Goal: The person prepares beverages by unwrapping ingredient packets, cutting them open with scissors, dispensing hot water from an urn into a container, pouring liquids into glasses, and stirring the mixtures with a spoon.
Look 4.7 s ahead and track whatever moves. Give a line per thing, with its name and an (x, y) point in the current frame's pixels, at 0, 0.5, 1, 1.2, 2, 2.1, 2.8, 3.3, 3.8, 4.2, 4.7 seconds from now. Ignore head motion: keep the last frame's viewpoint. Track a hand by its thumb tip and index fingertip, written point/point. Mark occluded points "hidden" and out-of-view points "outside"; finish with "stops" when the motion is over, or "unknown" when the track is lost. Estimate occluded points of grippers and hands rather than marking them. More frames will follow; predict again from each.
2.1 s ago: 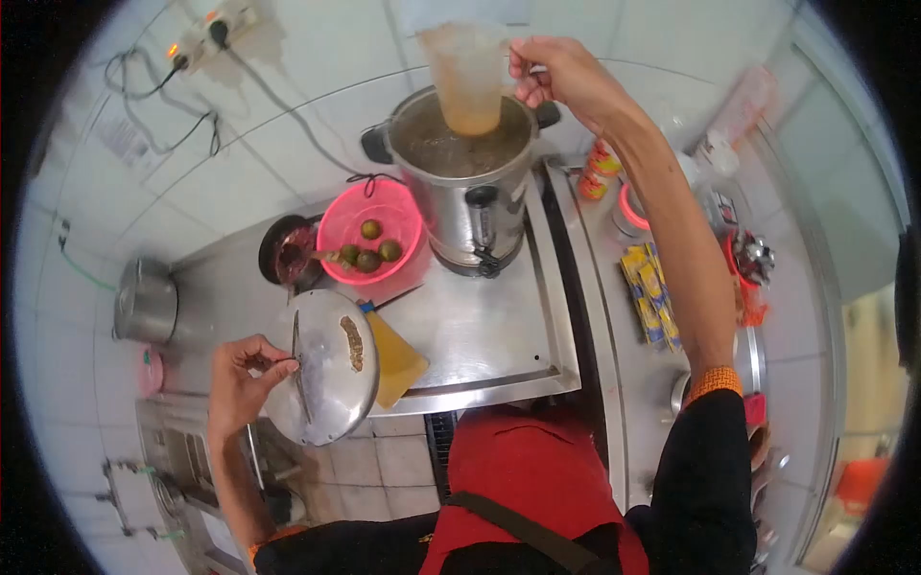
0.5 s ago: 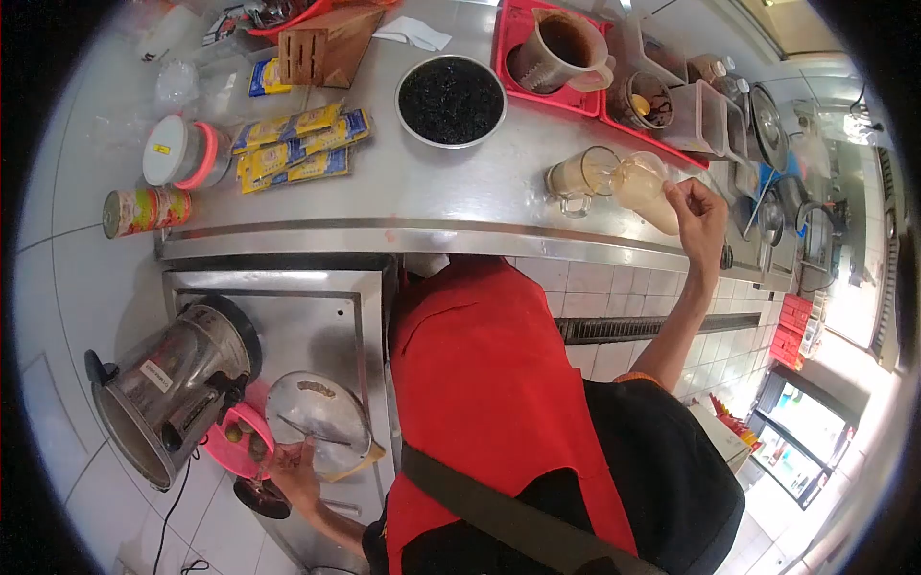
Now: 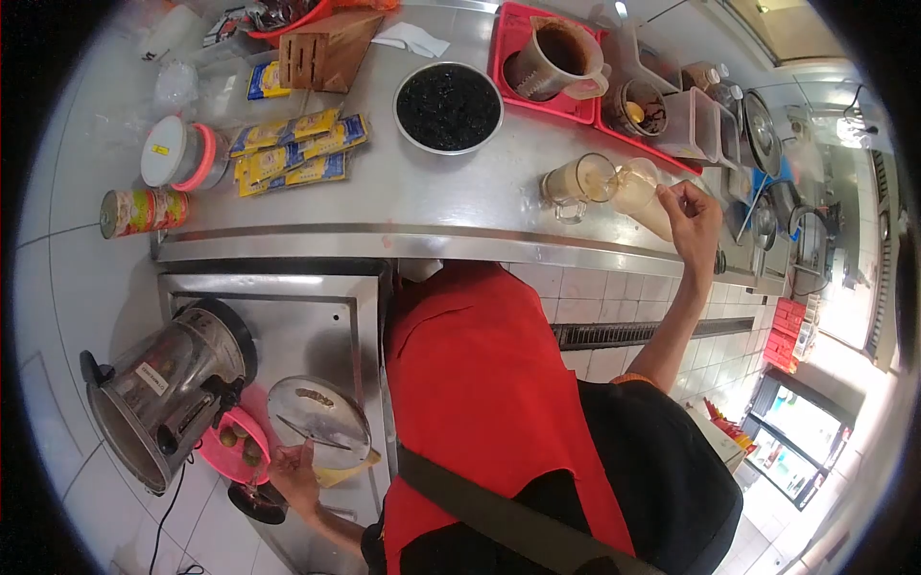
clear plastic measuring cup: (642, 194) (640, 194) (649, 194) (668, 179) (521, 19) (519, 12) (537, 19) (545, 14) (552, 9) stops
round steel urn lid: (318, 423) (318, 433) (315, 450) (313, 466) (176, 557) (161, 541) (116, 454) (123, 442) stops
long metal spoon: hidden hidden hidden hidden hidden hidden hidden hidden hidden (639, 56) (735, 100)
left hand: (307, 444)/(302, 453) (312, 450)/(300, 448) (308, 470)/(300, 467) (304, 489)/(297, 488) outside (151, 560)/(149, 560) (105, 474)/(104, 471) (105, 469)/(90, 465) (352, 414)/(326, 397) (517, 358)/(498, 342) (568, 295)/(554, 265)
right hand: (661, 187)/(667, 204) (659, 187)/(669, 199) (675, 185)/(678, 200) (713, 172)/(706, 184) (570, 3)/(556, 6) (566, 1)/(554, 5) (597, 16)/(581, 20) (687, 62)/(683, 51) (682, 70)/(682, 66) (665, 65)/(665, 59) (755, 107)/(753, 99)

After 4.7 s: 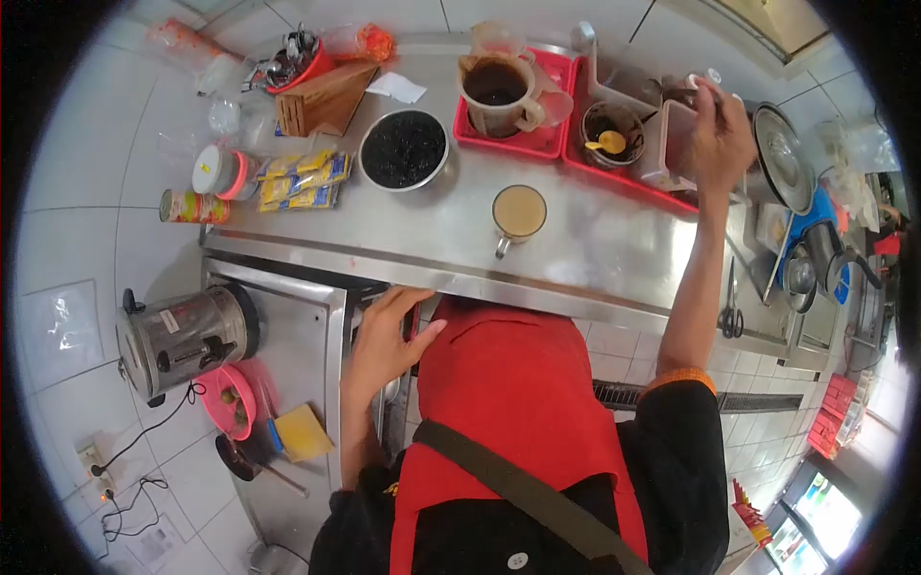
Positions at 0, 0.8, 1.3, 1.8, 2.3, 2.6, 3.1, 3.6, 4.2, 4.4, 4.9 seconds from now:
long metal spoon: (673, 89) (529, 217) (544, 215) (549, 215) (555, 216) (547, 210) (548, 212) (559, 214) (579, 215) (581, 211) (605, 200)
left hand: (438, 323)/(427, 292) (455, 345)/(448, 330) (459, 338)/(440, 344) (504, 528)/(554, 519) outside (516, 568)/outside (392, 538)/(437, 555) (396, 545)/(448, 556) (393, 352)/(424, 343) (374, 281)/(398, 294) (406, 238)/(447, 229)
right hand: (703, 91)/(702, 83) (529, 220)/(528, 211) (542, 215)/(541, 212) (532, 216)/(536, 208) (544, 217)/(548, 206) (549, 213)/(548, 208) (549, 206)/(548, 202) (589, 206)/(581, 207) (632, 204)/(619, 202) (644, 202)/(631, 199) (731, 148)/(703, 130)

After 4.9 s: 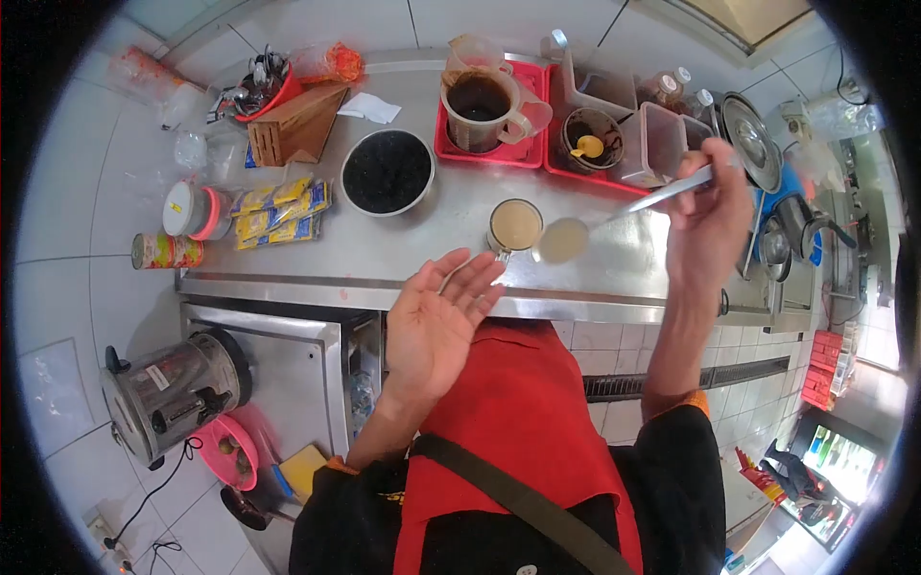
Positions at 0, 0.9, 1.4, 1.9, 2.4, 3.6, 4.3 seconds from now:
long metal spoon: (622, 211) (704, 236) (617, 90) hidden hidden hidden hidden
left hand: (425, 266)/(465, 252) (429, 289)/(485, 277) (435, 354)/(444, 344) (423, 366)/(428, 357) (455, 286)/(453, 270) (443, 285)/(441, 274) (418, 325)/(403, 306)
right hand: (732, 156)/(706, 142) (798, 104)/(769, 76) (633, 80)/(632, 79) (625, 90)/(638, 71) unknown

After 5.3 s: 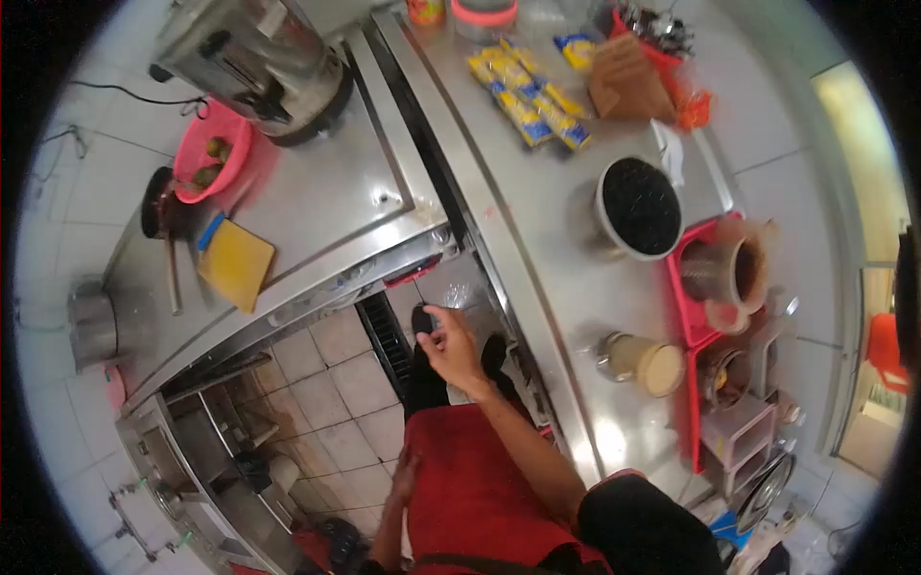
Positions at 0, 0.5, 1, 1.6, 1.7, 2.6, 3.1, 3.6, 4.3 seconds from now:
empty clear glass mug: hidden hidden hidden (477, 344) (459, 392) (658, 431) stops
small clear packet of white powder: hidden hidden hidden hidden hidden hidden (557, 22) outside (638, 101)
left hand: (421, 452)/(406, 441) (413, 494)/(397, 484) (406, 486)/(384, 482) (397, 452)/(393, 439) (394, 429)/(410, 417) (609, 156)/(604, 136) (541, 20)/(551, 14) outside (648, 98)/(643, 97)
right hand: (426, 333)/(433, 307) (594, 303)/(609, 299) (596, 283)/(616, 258) (491, 365)/(502, 350) (453, 410)/(463, 400) (644, 420)/(679, 427) (666, 492)/(671, 513) (752, 478)/(756, 492) (765, 235)/(778, 235)

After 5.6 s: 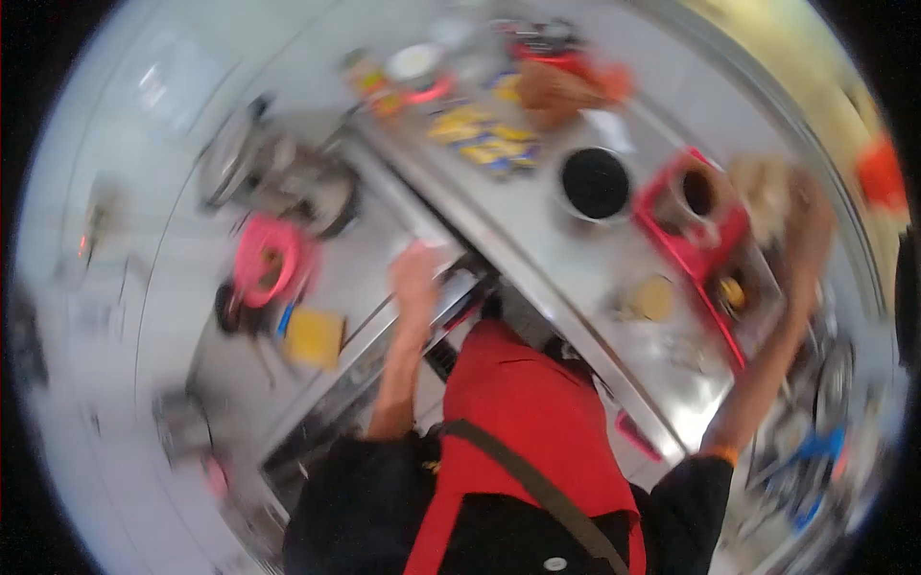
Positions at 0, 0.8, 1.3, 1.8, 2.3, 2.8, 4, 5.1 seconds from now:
clear plastic measuring cup: (760, 194) (346, 242) (339, 226) (339, 237) (348, 231) (334, 221) (329, 218) (299, 217)
small clear packet of white powder: (427, 252) (323, 251) (322, 265) (322, 280) (284, 269) hidden hidden (318, 264)
left hand: (435, 251)/(440, 256) (329, 245)/(323, 243) (286, 230)/(279, 218) (323, 266)/(328, 264) (280, 246)/(282, 272) (295, 223)/(288, 216) (311, 242)/(307, 239) (287, 257)/(315, 243)
right hand: (791, 193)/(789, 171) (354, 243)/(363, 242) (353, 233)/(359, 234) (363, 252)/(367, 247) (363, 239)/(367, 241) (348, 229)/(354, 230) (344, 228)/(351, 228) (326, 254)/(327, 250)

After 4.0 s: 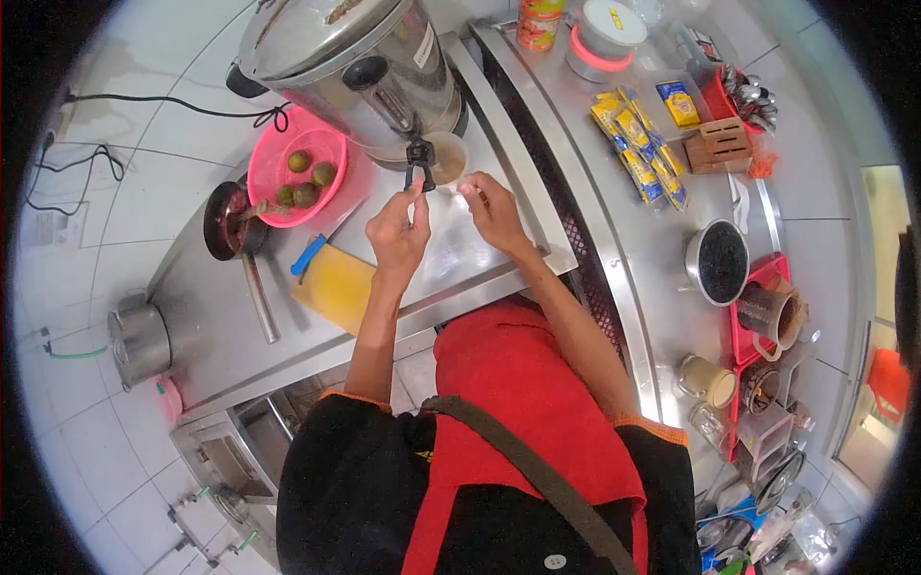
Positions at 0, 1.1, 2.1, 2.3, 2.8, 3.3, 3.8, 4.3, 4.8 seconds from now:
clear plastic measuring cup: (442, 161) (439, 169) (439, 169) (439, 169) (442, 163) (444, 158) (446, 154) (560, 266) (702, 364)
small clear packet of white powder: hidden (448, 252) (456, 281) (444, 280) (408, 286) (423, 271) (518, 310) (614, 352) (692, 386)
left hand: (419, 196)/(417, 190) (400, 226)/(437, 207) (436, 297)/(446, 282) (418, 297)/(429, 279) (406, 299)/(409, 263) (417, 280)/(424, 254) (442, 263)/(483, 238) (524, 271)/(592, 281) (688, 390)/(693, 382)
right hand: (463, 186)/(467, 187) (466, 242)/(468, 236) (452, 184)/(449, 150) (459, 185)/(459, 139) (422, 207)/(414, 160) (399, 190)/(411, 164) (444, 192)/(451, 191) (539, 304)/(551, 296) (679, 382)/(683, 377)

